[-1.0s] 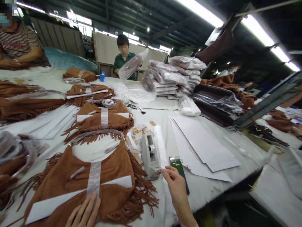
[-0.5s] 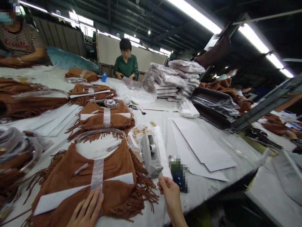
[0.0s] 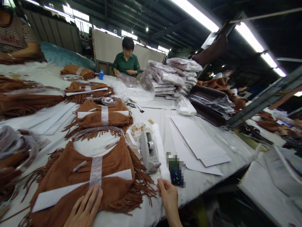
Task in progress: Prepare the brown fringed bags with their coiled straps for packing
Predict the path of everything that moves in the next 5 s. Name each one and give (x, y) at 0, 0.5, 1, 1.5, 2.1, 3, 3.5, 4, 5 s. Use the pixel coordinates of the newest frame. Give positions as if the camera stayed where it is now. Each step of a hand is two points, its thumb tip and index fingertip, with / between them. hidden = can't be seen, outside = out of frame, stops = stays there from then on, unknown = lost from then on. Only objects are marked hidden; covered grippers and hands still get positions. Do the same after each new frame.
piece of clear tape: (159, 178) (128, 177) (86, 176) (90, 174) (93, 170) hidden hidden hidden hidden
piece of clear tape: hidden hidden hidden hidden hidden hidden hidden (163, 165) (158, 169)
left hand: (102, 218)/(104, 192) (102, 222)/(103, 188) (105, 223)/(101, 185) (106, 223)/(103, 185) (105, 224)/(104, 186) (101, 213)/(103, 192) (99, 211)/(104, 192) (99, 210)/(104, 191) (102, 218)/(104, 190)
right hand: (158, 175)/(157, 180) (127, 177)/(127, 182) (88, 175)/(92, 179) (89, 171)/(92, 174) (90, 160)/(95, 154) (152, 174)/(151, 178) (170, 163)/(171, 160) (163, 166)/(163, 163) (158, 167)/(157, 171)

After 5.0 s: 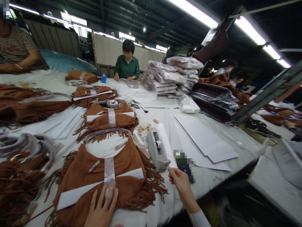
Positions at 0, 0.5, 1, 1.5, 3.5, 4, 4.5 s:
piece of clear tape: (168, 168) (142, 170) (106, 173) (106, 174) hidden hidden hidden
right hand: (167, 166)/(166, 170) (144, 171)/(145, 173) (109, 171)/(112, 172) (103, 171)/(104, 171) (106, 184)/(107, 182) (111, 180)/(105, 175) (110, 200)/(106, 183)

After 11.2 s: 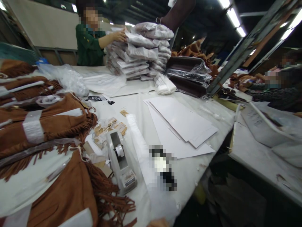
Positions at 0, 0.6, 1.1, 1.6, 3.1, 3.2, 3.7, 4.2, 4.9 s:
brown fringed suede bag with white paper band: (50, 205) (50, 205) (50, 205) (50, 205) (50, 205) (50, 205) outside outside outside

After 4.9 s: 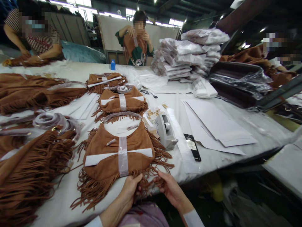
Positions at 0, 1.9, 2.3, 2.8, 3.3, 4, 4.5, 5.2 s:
left hand: (145, 173)/(143, 177) (154, 186)/(153, 186) (146, 192)/(144, 190) (128, 175)/(131, 159) (129, 173)/(130, 158) (133, 165)/(137, 156) (144, 168)/(148, 157) (146, 204)/(155, 195)
right hand: (157, 169)/(158, 178) (147, 176)/(148, 182) (147, 173)/(145, 179) (133, 177)/(140, 174) (141, 172)/(140, 176) (147, 164)/(149, 174) (153, 172)/(156, 182) (139, 162)/(137, 155)

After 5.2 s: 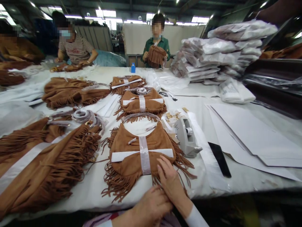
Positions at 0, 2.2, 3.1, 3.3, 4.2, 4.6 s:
brown fringed suede bag with white paper band: (143, 153) (143, 153) (143, 150) (141, 148) (127, 142) (126, 140)
left hand: (167, 211)/(176, 205) (120, 183)/(113, 166) (111, 175)/(111, 179) (101, 157)/(104, 156) (104, 153)/(108, 154) (109, 152)/(117, 156)
right hand: (160, 166)/(157, 158) (168, 186)/(164, 179) (167, 151)/(174, 144) (166, 149)/(173, 142) (120, 155)/(119, 154) (119, 153)/(118, 153)

